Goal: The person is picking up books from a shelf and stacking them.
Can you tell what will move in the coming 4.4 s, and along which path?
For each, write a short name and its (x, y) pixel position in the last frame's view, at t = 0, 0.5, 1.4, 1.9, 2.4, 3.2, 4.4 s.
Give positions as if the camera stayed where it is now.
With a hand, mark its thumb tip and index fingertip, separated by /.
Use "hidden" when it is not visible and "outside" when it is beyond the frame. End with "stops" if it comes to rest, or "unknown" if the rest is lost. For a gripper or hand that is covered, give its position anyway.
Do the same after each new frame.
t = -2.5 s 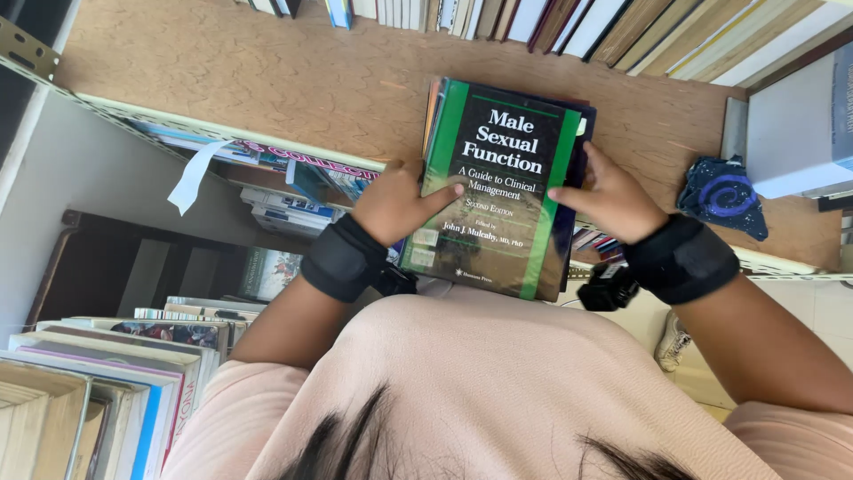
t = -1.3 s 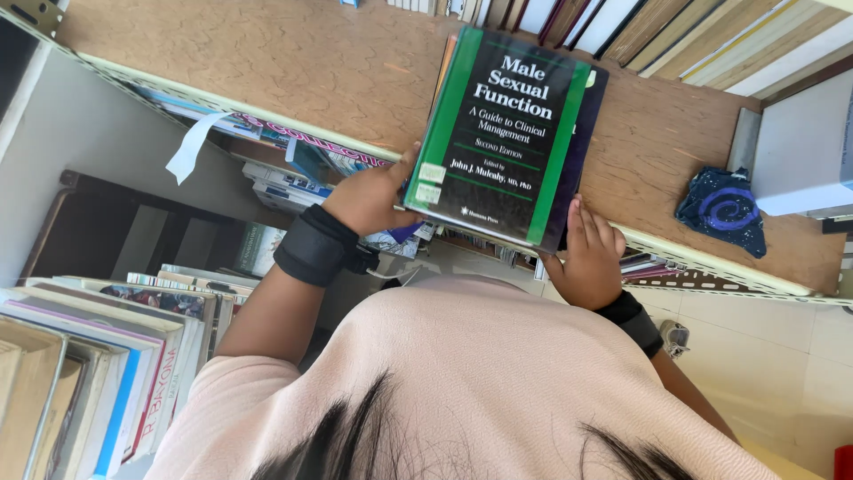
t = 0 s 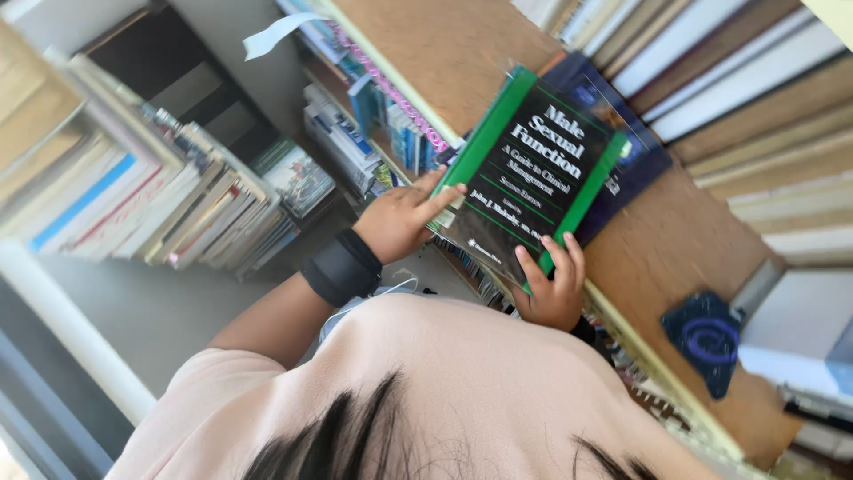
green and black book (Male Sexual Function): (529, 180) (489, 177) (259, 139) outside outside outside outside
left hand: (422, 230)/(453, 187) (408, 240)/(445, 219) (287, 199)/(307, 168) (58, 281)/(51, 269) outside outside (105, 185)/outside
right hand: (512, 276)/(519, 252) (504, 272)/(510, 247) (409, 219)/(419, 179) (326, 165)/(320, 142) (76, 25)/outside (29, 38)/outside (312, 110)/(290, 38)

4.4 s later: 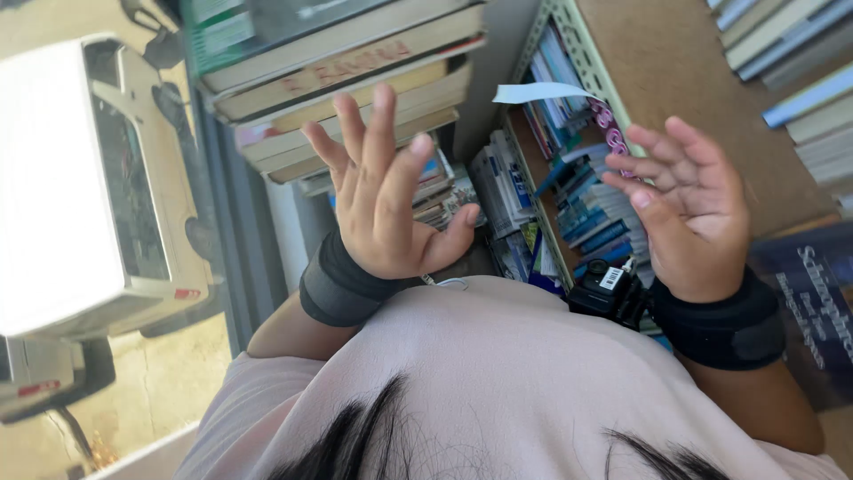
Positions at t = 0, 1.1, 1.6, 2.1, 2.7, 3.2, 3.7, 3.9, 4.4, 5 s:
dark purple book (Schizophrenia): (813, 313) (806, 304) (768, 313) (792, 236) (657, 191) (350, 58) (250, 19) (214, 20) (192, 8) outside
left hand: (462, 185)/(400, 118) (640, 282)/(689, 271) (614, 302)/(669, 305) (676, 280)/(690, 278) (490, 269)/(515, 301) (290, 183)/(290, 171) (258, 227)/(110, 98) (183, 215)/(45, 86) (169, 165)/(33, 83) (180, 130)/(70, 74)
right hand: (641, 190)/(667, 130) (694, 384)/(742, 359) (688, 398)/(708, 376) (716, 335)/(739, 333) (669, 278)/(761, 297) (545, 96)/(598, 88) (519, 105)/outside (474, 101)/outside (438, 77)/outside (445, 73)/(454, 5)

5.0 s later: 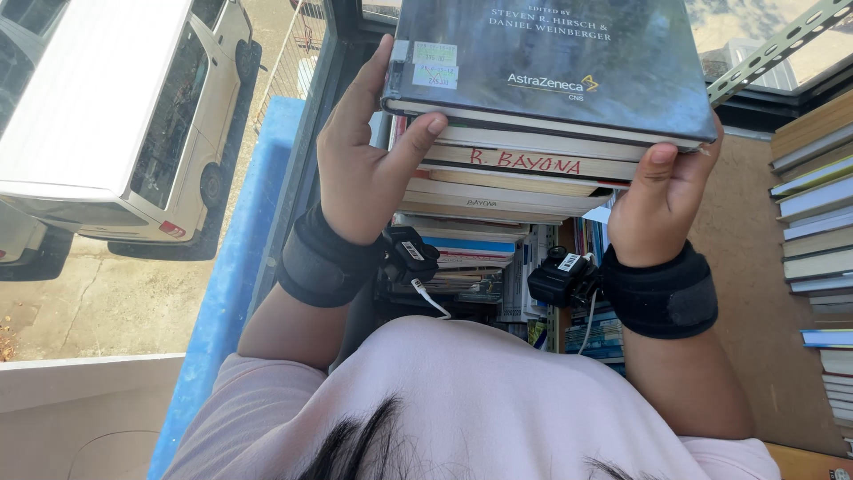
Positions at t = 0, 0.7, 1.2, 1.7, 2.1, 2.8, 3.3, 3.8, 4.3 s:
dark purple book (Schizophrenia): (549, 47) (535, 61) stops
orange and black book (Enigma of Personality): (808, 464) (808, 464) (808, 464) (808, 464) (808, 464) outside outside (809, 479) (751, 453)
left hand: (441, 123)/(384, 49) (446, 162)/(362, 76) outside outside outside (689, 418)/(778, 400) (662, 426)/(758, 419) outside/(743, 427) (652, 427)/(737, 407)
right hand: (661, 160)/(679, 108) (684, 243)/(693, 179) outside/(781, 413) outside outside outside outside outside outside

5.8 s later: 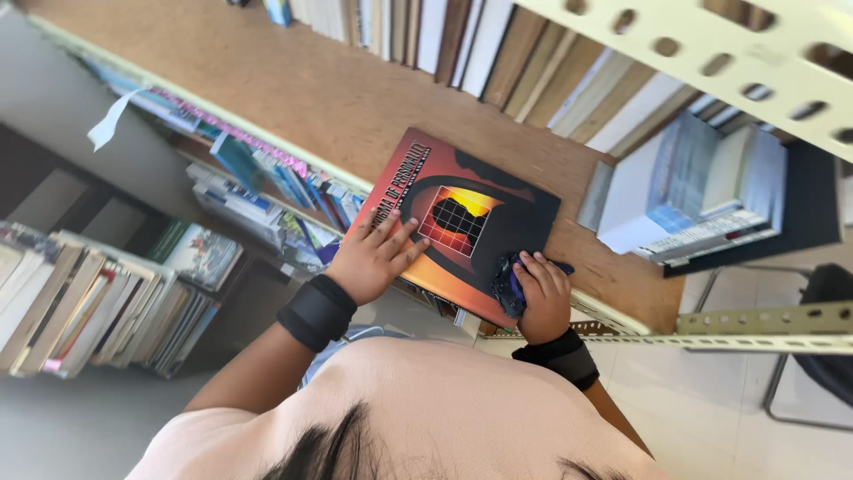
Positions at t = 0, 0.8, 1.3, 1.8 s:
orange and black book (Enigma of Personality): (457, 227) (347, 218) (109, 171) outside
dark blue patterned cloth: (520, 283) (455, 240) (384, 166) (20, 195)
left hand: (398, 261)/(425, 234) (251, 224)/(262, 198) outside outside
right hand: (523, 284)/(518, 266) (446, 255)/(461, 225) (332, 199)/(339, 165) (14, 201)/outside

